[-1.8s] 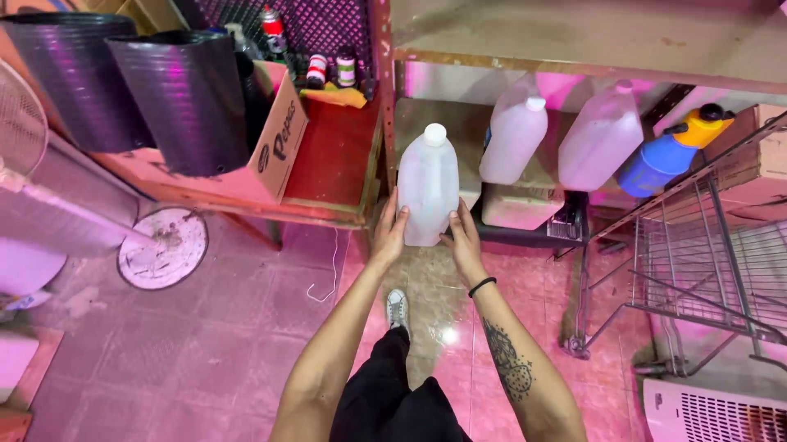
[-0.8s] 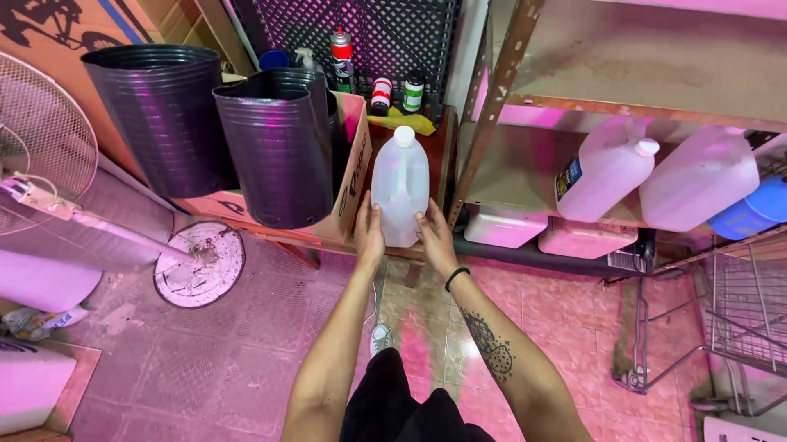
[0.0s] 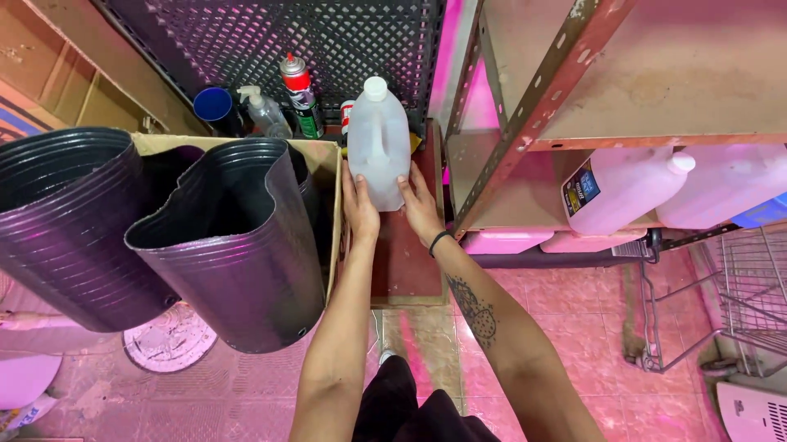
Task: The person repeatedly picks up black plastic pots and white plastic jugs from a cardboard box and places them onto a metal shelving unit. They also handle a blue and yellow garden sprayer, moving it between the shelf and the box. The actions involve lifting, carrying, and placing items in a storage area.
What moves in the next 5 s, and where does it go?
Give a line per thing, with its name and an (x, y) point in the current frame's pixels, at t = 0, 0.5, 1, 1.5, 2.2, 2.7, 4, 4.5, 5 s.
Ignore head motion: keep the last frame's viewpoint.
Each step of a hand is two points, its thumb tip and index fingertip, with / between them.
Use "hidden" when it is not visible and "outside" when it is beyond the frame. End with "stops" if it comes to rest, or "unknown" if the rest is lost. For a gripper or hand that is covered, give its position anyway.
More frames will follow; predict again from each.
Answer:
white plastic jug with label: (625, 187) (625, 187) (625, 187) (625, 187) (625, 187) (625, 187) (660, 312) (586, 365) (470, 301)
left hand: (358, 173)/(343, 158) (358, 199)/(344, 186) (430, 349)/(420, 318) (548, 409)/(539, 375) (611, 323)/(597, 297) (598, 209)/(576, 191) (631, 331)/(604, 298) (549, 385)/(523, 348) (435, 323)/(418, 295)
right hand: (399, 175)/(412, 162) (416, 205)/(423, 189) (543, 343)/(534, 312) (693, 435)/(669, 399) (741, 352)/(715, 331) (666, 214)/(653, 203) (707, 336)/(689, 307) (639, 395)/(622, 354) (511, 324)/(507, 293)

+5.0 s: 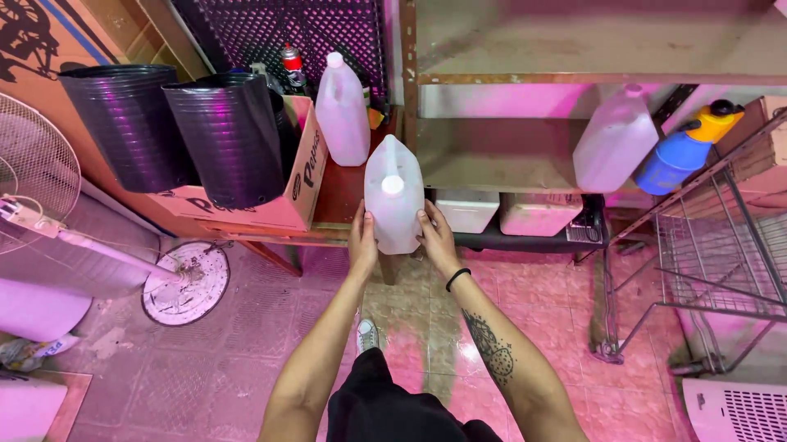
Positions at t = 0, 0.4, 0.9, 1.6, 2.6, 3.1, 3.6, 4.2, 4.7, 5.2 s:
white plastic jug with label: (393, 196) (386, 155) (395, 121) (388, 112) (379, 136) stops
translucent white plastic jug: (615, 141) (615, 141) (615, 141) (615, 141) (615, 141) (615, 141) (615, 141) (621, 150) (618, 172) (581, 237)
left hand: (367, 211)/(361, 199) (372, 171)/(360, 159) (384, 135)/(373, 128) (376, 135)/(367, 132) (481, 288)/(478, 271) (557, 258)/(550, 245) (589, 182)/(575, 176) (609, 142)/(594, 140) (597, 178)/(584, 169) (553, 253)/(543, 233)
right hand: (419, 209)/(425, 198) (404, 165)/(413, 163) (409, 135)/(420, 136) (406, 147)/(419, 140) (574, 320)/(573, 303) (647, 290)/(643, 278) (654, 191)/(650, 188) (658, 148)/(647, 150) (660, 179)/(650, 178) (622, 263)/(616, 250)

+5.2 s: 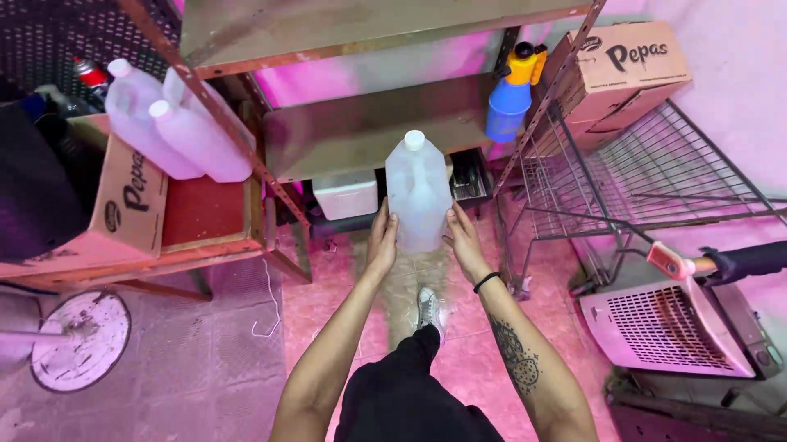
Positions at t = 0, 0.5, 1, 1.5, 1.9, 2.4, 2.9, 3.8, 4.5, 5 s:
translucent white plastic jug: (418, 193) (335, 234) (230, 243) (175, 221) (165, 189) (170, 172) (164, 182) stops
left hand: (392, 214)/(386, 197) (308, 266)/(299, 246) (197, 278)/(191, 262) (144, 252)/(131, 236) (136, 216)/(126, 205) (145, 195)/(141, 192) (134, 238)/(139, 231) (368, 264)/(369, 244) (459, 170)/(457, 162) (473, 108)/(468, 107)
right hand: (449, 209)/(450, 197) (365, 254)/(369, 233) (257, 254)/(263, 235) (186, 231)/(200, 215) (168, 200)/(184, 187) (165, 184)/(182, 172) (207, 219)/(218, 206) (487, 274)/(485, 257) (536, 187)/(533, 181) (513, 109)/(516, 110)

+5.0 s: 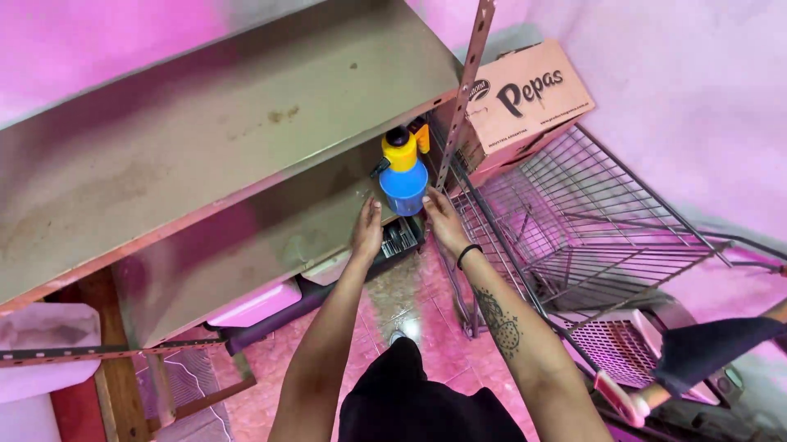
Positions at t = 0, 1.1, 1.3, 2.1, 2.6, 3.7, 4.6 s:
blue and yellow garden sprayer: (403, 172) (399, 250) (388, 314) outside outside (40, 434) outside
left hand: (376, 200)/(371, 192) (387, 267)/(375, 249) (376, 334)/(358, 306) outside outside outside/(36, 441) outside
right hand: (423, 195)/(427, 185) (419, 257)/(427, 232) (408, 328)/(417, 294) outside outside outside/(78, 406) outside

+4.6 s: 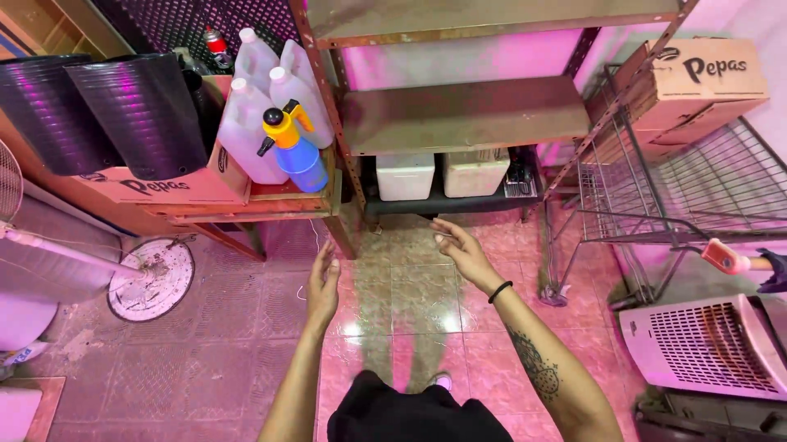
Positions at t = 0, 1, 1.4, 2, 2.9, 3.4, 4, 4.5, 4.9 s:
left hand: (334, 263)/(328, 239) (384, 371)/(377, 337) (436, 390)/(429, 358) (455, 409)/(449, 376) outside/(411, 396) (409, 440)/(410, 382) (435, 417)/(417, 386) (402, 379)/(384, 354) (331, 279)/(320, 261)
right hand: (436, 239)/(434, 218) (546, 359)/(537, 328) (619, 378)/(603, 345) (643, 400)/(627, 366) (741, 420)/(682, 380) (700, 427)/(659, 373) (596, 389)/(584, 359) (507, 335)/(495, 310) (406, 249)/(400, 234)

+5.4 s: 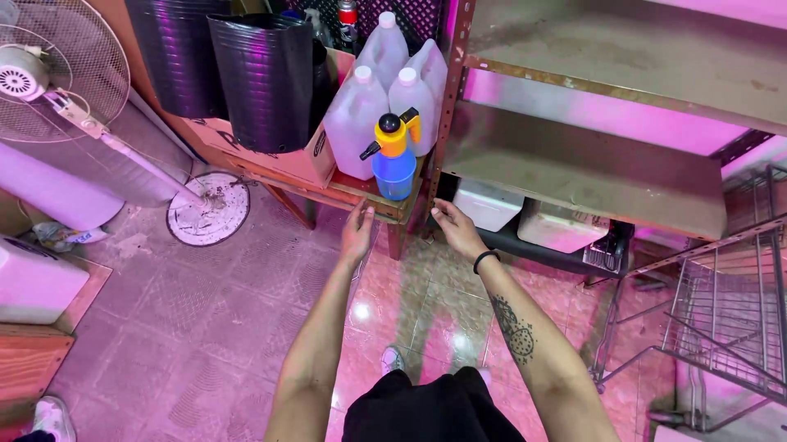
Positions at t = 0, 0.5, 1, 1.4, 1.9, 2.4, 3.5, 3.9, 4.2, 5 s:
blue and yellow garden sprayer: (393, 158) (389, 157) (383, 160) (414, 171) (489, 167) (508, 133) (496, 115) stops
left hand: (371, 207)/(367, 193) (370, 171)/(364, 165) (358, 176)/(354, 177) (395, 187)/(393, 180) (471, 175)/(462, 166) (492, 135)/(486, 127) (378, 161)/(374, 151) (331, 141)/(326, 135) (319, 126)/(316, 122) (319, 150)/(321, 150)
right hand: (431, 209)/(433, 199) (407, 170)/(415, 157) (393, 165)/(401, 147) (425, 178)/(435, 159) (493, 179)/(508, 170) (511, 139)/(524, 136) (437, 170)/(443, 163) (389, 160)/(396, 152) (368, 137)/(377, 134) (368, 133)/(372, 133)

